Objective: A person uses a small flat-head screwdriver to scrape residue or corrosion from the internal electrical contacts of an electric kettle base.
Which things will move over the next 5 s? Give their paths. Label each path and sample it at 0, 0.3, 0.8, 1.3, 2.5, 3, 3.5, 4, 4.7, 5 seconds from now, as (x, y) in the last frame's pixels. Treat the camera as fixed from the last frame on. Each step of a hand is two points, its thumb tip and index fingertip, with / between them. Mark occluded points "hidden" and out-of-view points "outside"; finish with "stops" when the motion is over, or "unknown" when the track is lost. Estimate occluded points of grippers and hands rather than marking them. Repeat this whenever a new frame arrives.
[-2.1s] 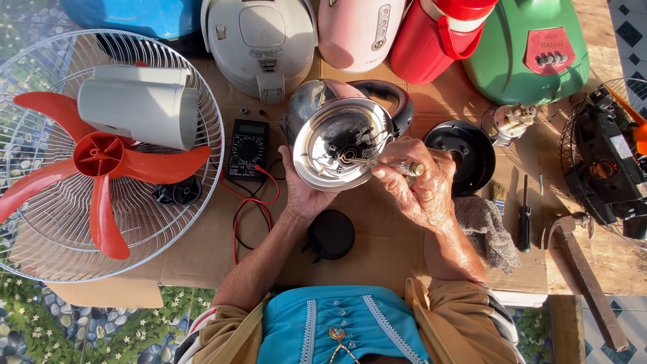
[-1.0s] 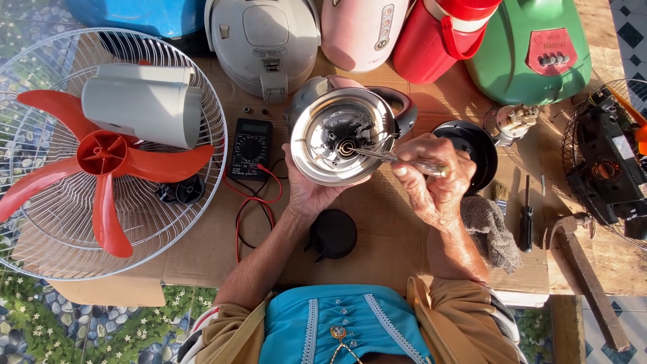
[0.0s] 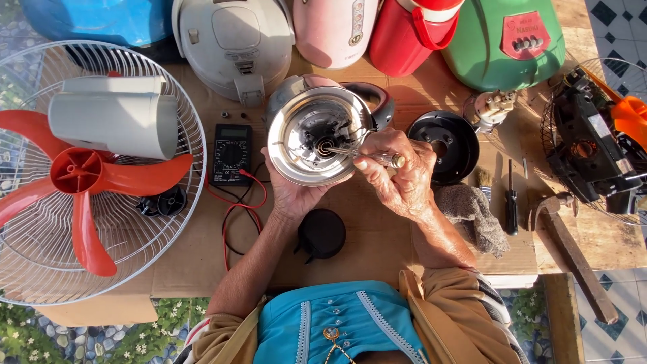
small clear-handled screwdriver: (368, 156) (367, 157) (366, 157) (363, 156) (358, 164) (362, 159) (366, 159) (378, 155) (371, 158) (368, 157)
right hand: (359, 158)/(365, 151) (361, 159)/(365, 152) (359, 160)/(365, 153) (356, 159)/(362, 154) (352, 175)/(350, 165) (348, 169)/(352, 157) (354, 164)/(358, 155) (381, 162)/(374, 151) (375, 163)/(370, 151) (366, 158)/(364, 149)

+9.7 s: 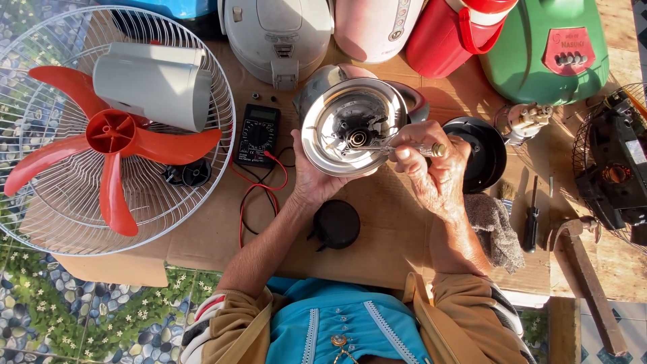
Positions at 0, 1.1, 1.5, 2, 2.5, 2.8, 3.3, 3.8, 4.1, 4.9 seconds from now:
small clear-handled screwdriver: (402, 150) (422, 131) (418, 126) (420, 129) (422, 123) (418, 124) (429, 120) (424, 119) (431, 113) (448, 126)
right hand: (402, 150)/(396, 145) (429, 123)/(421, 127) (426, 118)/(417, 127) (428, 115)/(418, 123) (433, 113)/(423, 120) (427, 116)/(417, 122) (443, 109)/(432, 114) (442, 110)/(433, 114) (448, 107)/(437, 109) (465, 115)/(451, 116)

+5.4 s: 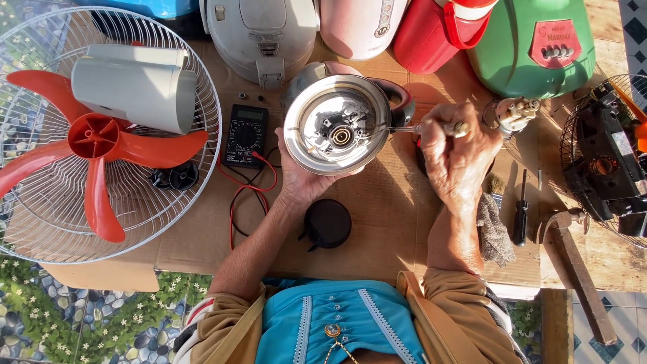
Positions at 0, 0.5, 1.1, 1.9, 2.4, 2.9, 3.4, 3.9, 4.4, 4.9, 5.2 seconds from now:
small clear-handled screwdriver: (427, 129) (408, 141) (412, 137) (401, 145) (396, 150) (393, 151) (408, 144) (403, 138) (410, 135) (410, 128) (420, 124)
right hand: (427, 114)/(429, 121) (400, 129)/(409, 136) (418, 139)/(415, 132) (391, 144)/(393, 138) (386, 148)/(391, 145) (381, 154)/(385, 148) (403, 140)/(405, 138) (393, 136)/(397, 134) (410, 127)/(411, 128) (412, 120)/(411, 120) (426, 117)/(420, 116)

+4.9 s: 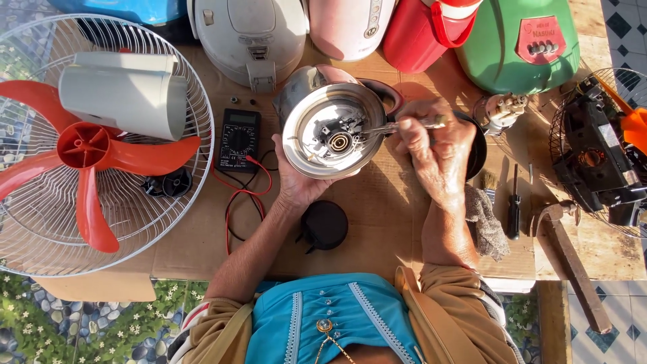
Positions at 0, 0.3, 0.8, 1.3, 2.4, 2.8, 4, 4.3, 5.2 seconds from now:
small clear-handled screwdriver: (400, 126) (409, 122) (412, 119) (414, 119) (415, 113) (410, 115) (404, 131) (400, 133) (395, 132)
right hand: (401, 118)/(401, 118) (416, 115)/(409, 114) (427, 108)/(420, 110) (427, 108)/(419, 111) (428, 99)/(420, 106) (422, 100)/(415, 109) (399, 125)/(402, 125) (394, 129)/(395, 131) (404, 138)/(391, 134)

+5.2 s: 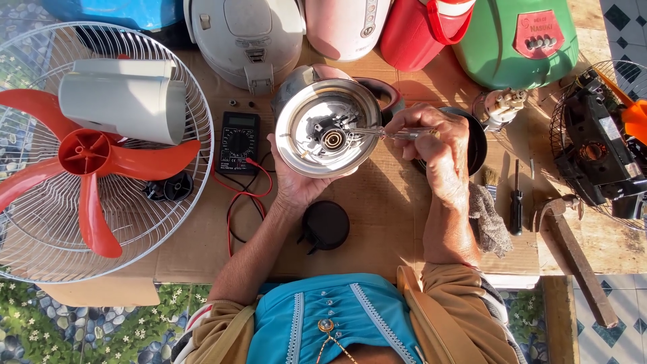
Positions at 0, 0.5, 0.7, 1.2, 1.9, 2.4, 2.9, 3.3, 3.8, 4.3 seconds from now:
small clear-handled screwdriver: (392, 131) (417, 119) (415, 117) (398, 122) (396, 127) (407, 122) (411, 124) (415, 122) (398, 130) (393, 132)
right hand: (402, 138)/(389, 134) (422, 113)/(421, 108) (418, 110)/(417, 106) (395, 120)/(393, 115) (397, 123)/(395, 118) (409, 114)/(409, 111) (408, 120)/(414, 115) (410, 115)/(422, 107) (397, 127)/(398, 122) (388, 130)/(389, 126)

